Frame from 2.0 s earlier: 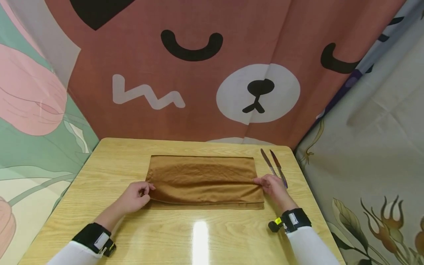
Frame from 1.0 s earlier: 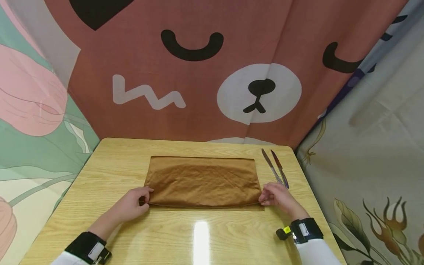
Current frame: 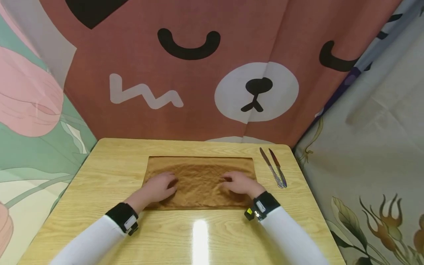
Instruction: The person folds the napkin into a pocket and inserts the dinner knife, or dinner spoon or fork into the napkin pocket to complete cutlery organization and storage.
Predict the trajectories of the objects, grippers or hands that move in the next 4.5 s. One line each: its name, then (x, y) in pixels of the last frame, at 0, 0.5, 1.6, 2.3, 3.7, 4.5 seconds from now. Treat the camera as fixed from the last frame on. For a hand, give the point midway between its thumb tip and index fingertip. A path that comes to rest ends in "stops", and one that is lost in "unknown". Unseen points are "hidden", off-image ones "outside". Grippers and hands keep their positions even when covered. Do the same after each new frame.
left hand: (179, 183) (196, 172) (166, 169) unknown
right hand: (222, 180) (204, 173) (241, 171) unknown

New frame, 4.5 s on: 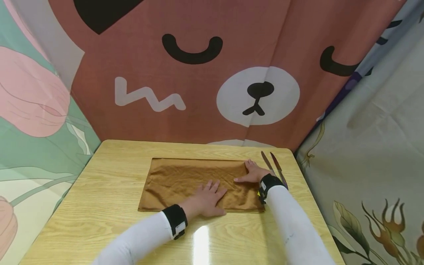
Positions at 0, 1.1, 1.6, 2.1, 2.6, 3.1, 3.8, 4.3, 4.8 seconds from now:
right hand: (243, 170) (244, 164) (244, 164) (244, 163) (245, 163) (246, 162) (252, 168) (255, 167) (255, 167)

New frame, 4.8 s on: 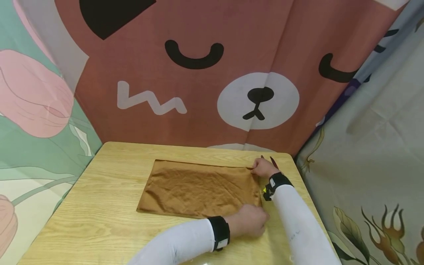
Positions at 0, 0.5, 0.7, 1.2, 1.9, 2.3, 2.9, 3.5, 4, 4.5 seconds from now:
brown cloth napkin: (203, 189) (204, 190) (203, 190) (204, 190) (211, 190) (216, 190) (221, 188) (222, 186) (220, 184) (216, 182)
right hand: (255, 171) (257, 173) (257, 173) (257, 169) (259, 158) (263, 153) (265, 146) (260, 136) (250, 136) (241, 132)

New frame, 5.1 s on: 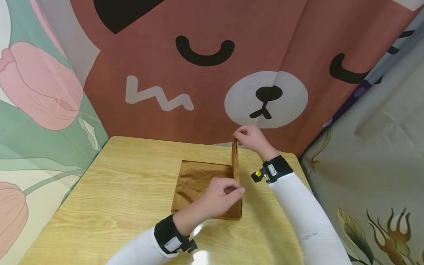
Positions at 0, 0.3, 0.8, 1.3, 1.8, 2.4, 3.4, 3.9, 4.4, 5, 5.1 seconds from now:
brown cloth napkin: hidden (209, 181) (209, 181) (210, 184) (208, 185) (204, 188) (201, 189) stops

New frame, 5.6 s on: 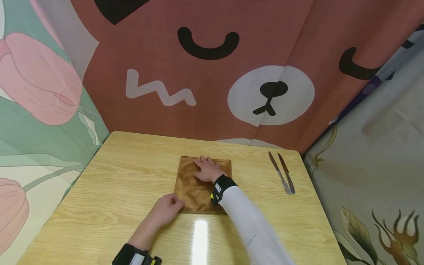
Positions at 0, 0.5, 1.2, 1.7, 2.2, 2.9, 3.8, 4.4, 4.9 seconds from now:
left hand: (183, 204) (183, 204) (182, 204) (183, 204) (182, 204) (182, 203) (196, 181) (195, 171) unknown
right hand: (195, 166) (208, 166) (214, 180) (216, 204) (218, 221) (218, 231) unknown

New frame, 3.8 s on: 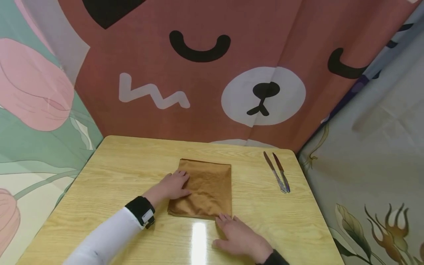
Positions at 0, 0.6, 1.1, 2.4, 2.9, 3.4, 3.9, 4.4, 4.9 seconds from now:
left hand: (192, 183) (191, 172) unknown

